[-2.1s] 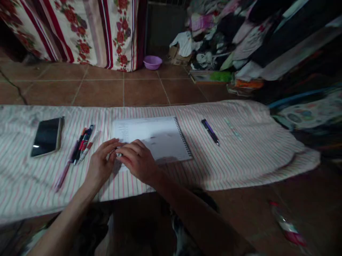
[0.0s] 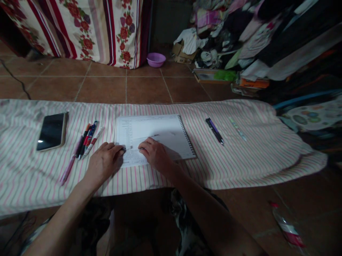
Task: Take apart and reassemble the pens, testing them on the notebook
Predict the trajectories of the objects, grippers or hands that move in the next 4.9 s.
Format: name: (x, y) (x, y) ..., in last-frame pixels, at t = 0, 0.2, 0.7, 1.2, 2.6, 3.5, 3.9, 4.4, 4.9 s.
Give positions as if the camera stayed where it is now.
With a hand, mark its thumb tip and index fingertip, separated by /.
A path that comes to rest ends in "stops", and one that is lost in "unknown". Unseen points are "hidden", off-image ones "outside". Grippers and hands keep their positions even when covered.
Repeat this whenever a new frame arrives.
left hand: (123, 151)/(123, 148) (123, 151)/(125, 148) (124, 152)/(129, 147) (125, 152)/(129, 147) (125, 152)/(128, 147) (125, 151)/(128, 148) (126, 152)/(129, 148) (126, 151)/(129, 148) (127, 152)/(131, 145)
right hand: (140, 151)/(139, 151) (141, 149)/(139, 148) (140, 149)/(139, 148) (140, 149)/(138, 148) (141, 147)/(138, 146) (142, 145)/(139, 143) (141, 145)/(138, 144) stops

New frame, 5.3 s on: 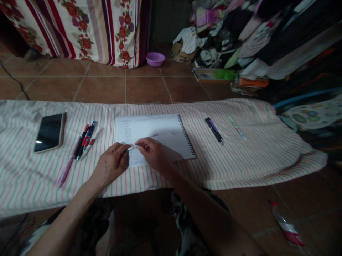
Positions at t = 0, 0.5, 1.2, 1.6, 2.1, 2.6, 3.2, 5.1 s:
left hand: (125, 154)/(131, 146) (130, 152)/(128, 147) (130, 151)/(130, 151) (130, 151)/(130, 150) (133, 151)/(132, 146) (131, 151)/(133, 147) (134, 153)/(135, 150) (133, 152)/(134, 151)

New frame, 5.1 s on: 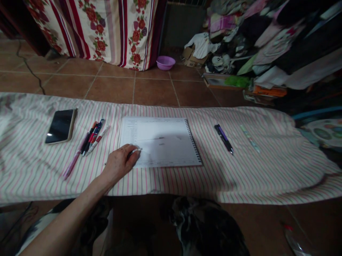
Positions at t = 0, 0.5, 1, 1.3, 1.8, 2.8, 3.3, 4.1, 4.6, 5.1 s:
thin white pen refill: (153, 139) (153, 139) (153, 139) (153, 139) (152, 139) (161, 123) (157, 140) (155, 143) stops

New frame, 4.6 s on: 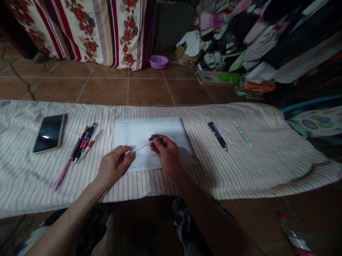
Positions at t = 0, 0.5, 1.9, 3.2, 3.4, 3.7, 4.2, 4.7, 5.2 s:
right hand: (153, 139)/(153, 138) (153, 139)/(153, 138) (152, 139)/(151, 138) (153, 139)/(152, 139) (152, 139)/(151, 139) (148, 143)/(147, 141) (149, 143)/(147, 142) (149, 143)/(147, 144) (150, 142)/(148, 141)

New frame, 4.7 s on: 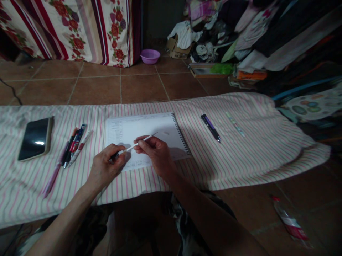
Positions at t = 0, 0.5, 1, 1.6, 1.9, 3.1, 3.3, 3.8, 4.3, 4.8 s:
thin white pen refill: (141, 142) (142, 141) (143, 141) (144, 141) (144, 141) (143, 142) (143, 142) (144, 141) (145, 142) (148, 140)

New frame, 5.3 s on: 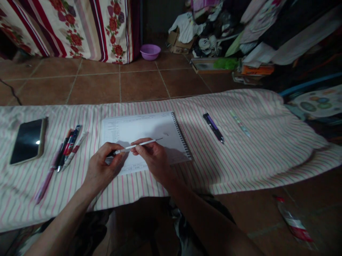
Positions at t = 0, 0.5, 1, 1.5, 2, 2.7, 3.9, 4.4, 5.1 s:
thin white pen refill: (144, 143) (143, 144) (142, 144) (142, 145) (142, 144) (139, 148) (133, 159) (137, 155) (136, 148)
left hand: (123, 153)/(123, 152) (123, 153)/(122, 152) (122, 153)/(123, 152) (123, 153)/(123, 152) (123, 153)/(123, 152) (123, 156)/(121, 154) (120, 158)/(119, 155) (121, 156)/(119, 155) (117, 154)/(116, 153)
right hand: (136, 146)/(134, 145) (134, 148)/(132, 146) (134, 148)/(132, 147) (135, 148)/(132, 148) (134, 148)/(131, 147) (132, 151)/(130, 150) (126, 159)/(120, 157) (128, 156)/(124, 155) (130, 151)/(129, 149)

